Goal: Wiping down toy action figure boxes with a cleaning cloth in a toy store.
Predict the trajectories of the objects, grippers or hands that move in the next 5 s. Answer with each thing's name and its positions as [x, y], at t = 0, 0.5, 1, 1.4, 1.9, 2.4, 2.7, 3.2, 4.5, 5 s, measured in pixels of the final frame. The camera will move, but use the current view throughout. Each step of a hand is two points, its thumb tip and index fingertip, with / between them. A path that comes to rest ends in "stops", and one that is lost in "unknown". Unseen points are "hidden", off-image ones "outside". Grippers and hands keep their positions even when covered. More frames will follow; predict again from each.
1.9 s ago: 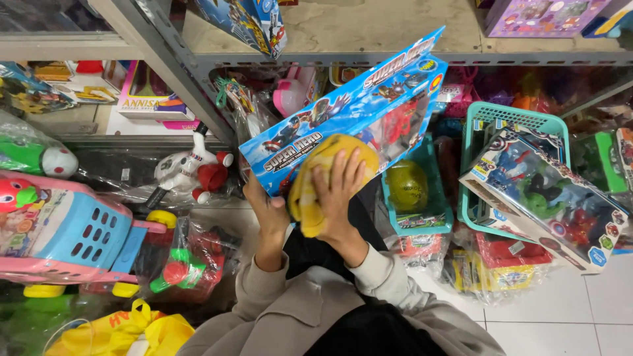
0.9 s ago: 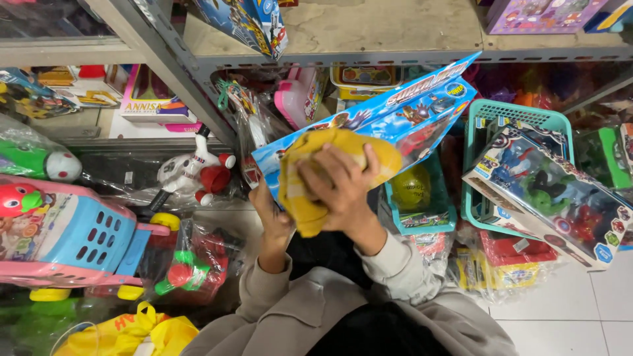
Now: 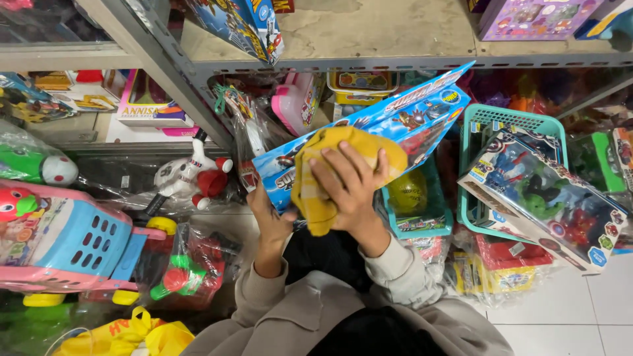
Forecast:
blue Super Hero action figure box: [364, 136] [358, 143] [343, 128] [360, 118] [345, 132] [374, 127] [371, 133] [370, 126] [372, 125] [368, 132]
yellow cleaning cloth: [341, 174] [388, 140] [394, 104] [372, 143] [408, 128] [353, 176] [422, 118] [359, 164] [336, 169] [434, 96]
left hand: [294, 214]/[281, 168] [301, 214]/[282, 164] [283, 188]/[273, 154] [317, 182]/[287, 139] [290, 185]/[271, 159] [322, 195]/[295, 148] [323, 200]/[293, 147] [304, 194]/[292, 152] [308, 208]/[292, 148] [328, 194]/[295, 155]
right hand: [310, 190]/[318, 159] [361, 165]/[387, 119] [371, 115]/[391, 84] [350, 155]/[385, 121] [387, 136]/[427, 109] [317, 195]/[368, 159] [396, 132]/[436, 103] [328, 180]/[347, 149] [309, 193]/[314, 154] [418, 110]/[457, 80]

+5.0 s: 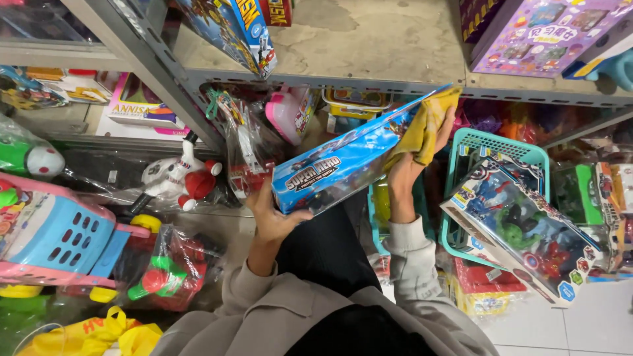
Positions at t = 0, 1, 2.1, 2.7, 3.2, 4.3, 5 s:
blue Super Hero action figure box: [358, 156] [347, 156] [365, 153] [366, 174] [367, 188] [315, 124] [319, 135]
yellow cleaning cloth: [425, 127] [389, 162] [335, 166] [388, 154] [477, 134] [316, 159] [325, 154]
left hand: [314, 215]/[284, 174] [287, 205]/[279, 173] [282, 228]/[275, 176] [316, 236]/[290, 190] [304, 251]/[284, 207] [282, 202]/[256, 168] [254, 179]/[247, 156]
right hand: [408, 139]/[448, 113] [375, 164]/[407, 144] [288, 197]/[296, 155] [344, 175]/[336, 143] [447, 142]/[456, 120] [296, 183]/[303, 149] [293, 186]/[302, 141]

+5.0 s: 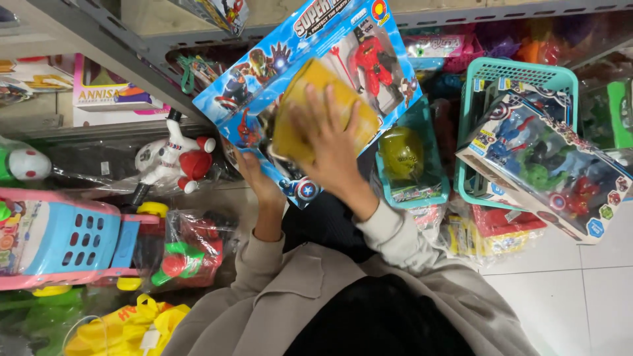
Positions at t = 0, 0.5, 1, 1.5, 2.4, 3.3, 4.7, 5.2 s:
blue Super Hero action figure box: [312, 91] [309, 92] [309, 84] [322, 81] [310, 127] [300, 122] [387, 151] [363, 129]
yellow cleaning cloth: [321, 114] [397, 45] [305, 121] [308, 133] [366, 105] [416, 132] [459, 161] [388, 138]
left hand: [247, 153]/[235, 127] [261, 158]/[244, 132] [284, 172]/[244, 138] [306, 184]/[252, 151] [244, 201]/[230, 160] [147, 171]/[161, 120] [313, 203]/[292, 143] [306, 196]/[272, 140]
right hand: [291, 154]/[293, 102] [369, 44]/[397, 1] [273, 172]/[279, 117] [295, 189]/[283, 128] [334, 117]/[352, 88] [408, 127]/[422, 98] [436, 187]/[462, 142] [349, 156]/[359, 126]

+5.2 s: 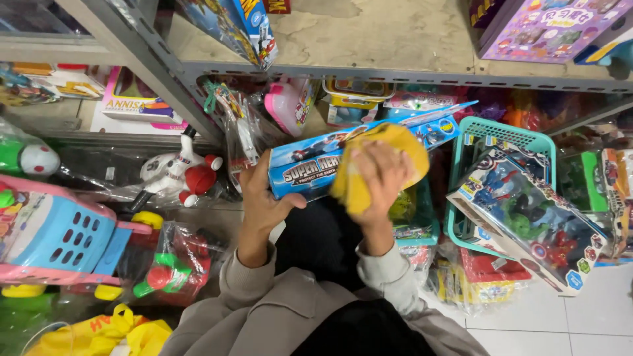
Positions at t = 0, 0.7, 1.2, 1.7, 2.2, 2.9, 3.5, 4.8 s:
blue Super Hero action figure box: [361, 153] [351, 145] [365, 167] [335, 160] [345, 143] [308, 141] [300, 138] [315, 136]
yellow cleaning cloth: [381, 164] [345, 162] [395, 166] [411, 142] [328, 168] [431, 108] [411, 156] [383, 173]
left hand: [307, 205]/[281, 156] [290, 183]/[274, 147] [318, 213]/[299, 170] [247, 196]/[239, 166] [253, 198]/[252, 162] [205, 189]/[211, 154] [184, 196]/[195, 157] [239, 176]/[260, 180]
right hand: [347, 176]/[357, 151] [309, 185]/[321, 151] [374, 178]/[392, 151] [372, 155]/[394, 127] [292, 182]/[299, 154] [415, 111]/[426, 79] [417, 147]/[404, 127] [384, 159]/[385, 150]

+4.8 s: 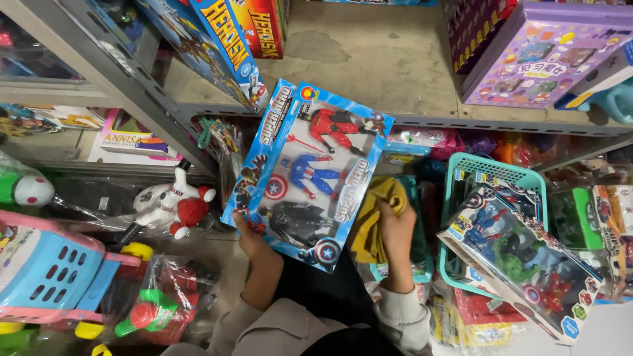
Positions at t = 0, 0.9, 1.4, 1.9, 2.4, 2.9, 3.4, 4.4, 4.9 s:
yellow cleaning cloth: [376, 216] [364, 134] [304, 196] [329, 169] [346, 151] [299, 197] [357, 157] [346, 166] [317, 186]
left hand: [233, 215]/[255, 218] [242, 212]/[258, 205] [240, 216]/[260, 202] [238, 213]/[253, 208] [233, 213]/[250, 204] [235, 213]/[252, 200] [235, 215]/[250, 203] stops
right hand: [376, 201]/[378, 193] [327, 155]/[342, 107] [281, 226]/[276, 175] [296, 195]/[306, 143] [311, 173]/[322, 124] [270, 233]/[267, 178] [318, 173]/[341, 127] [308, 184]/[330, 136] [286, 216]/[288, 164]

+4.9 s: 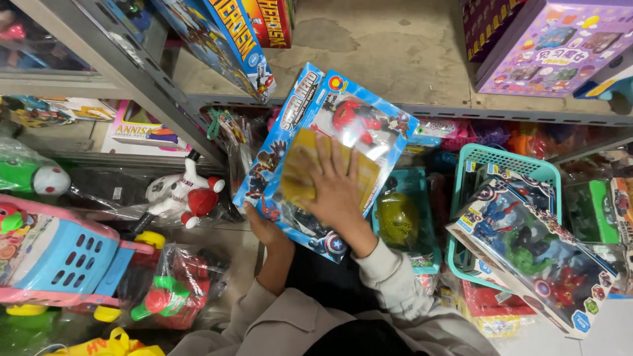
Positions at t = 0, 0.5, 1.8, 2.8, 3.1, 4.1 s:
yellow cleaning cloth: [328, 173] [313, 178] [319, 184] [314, 189] [370, 144] [370, 133]
left hand: [244, 204]/[257, 189] [242, 204]/[254, 188] [244, 200]/[263, 190] [247, 202]/[265, 192] [249, 204]/[263, 197] [249, 206]/[264, 199]
right hand: [297, 202]/[299, 150] [278, 208]/[285, 154] [290, 217]/[288, 163] [283, 219]/[285, 167] [330, 157]/[352, 113] [329, 145]/[352, 101]

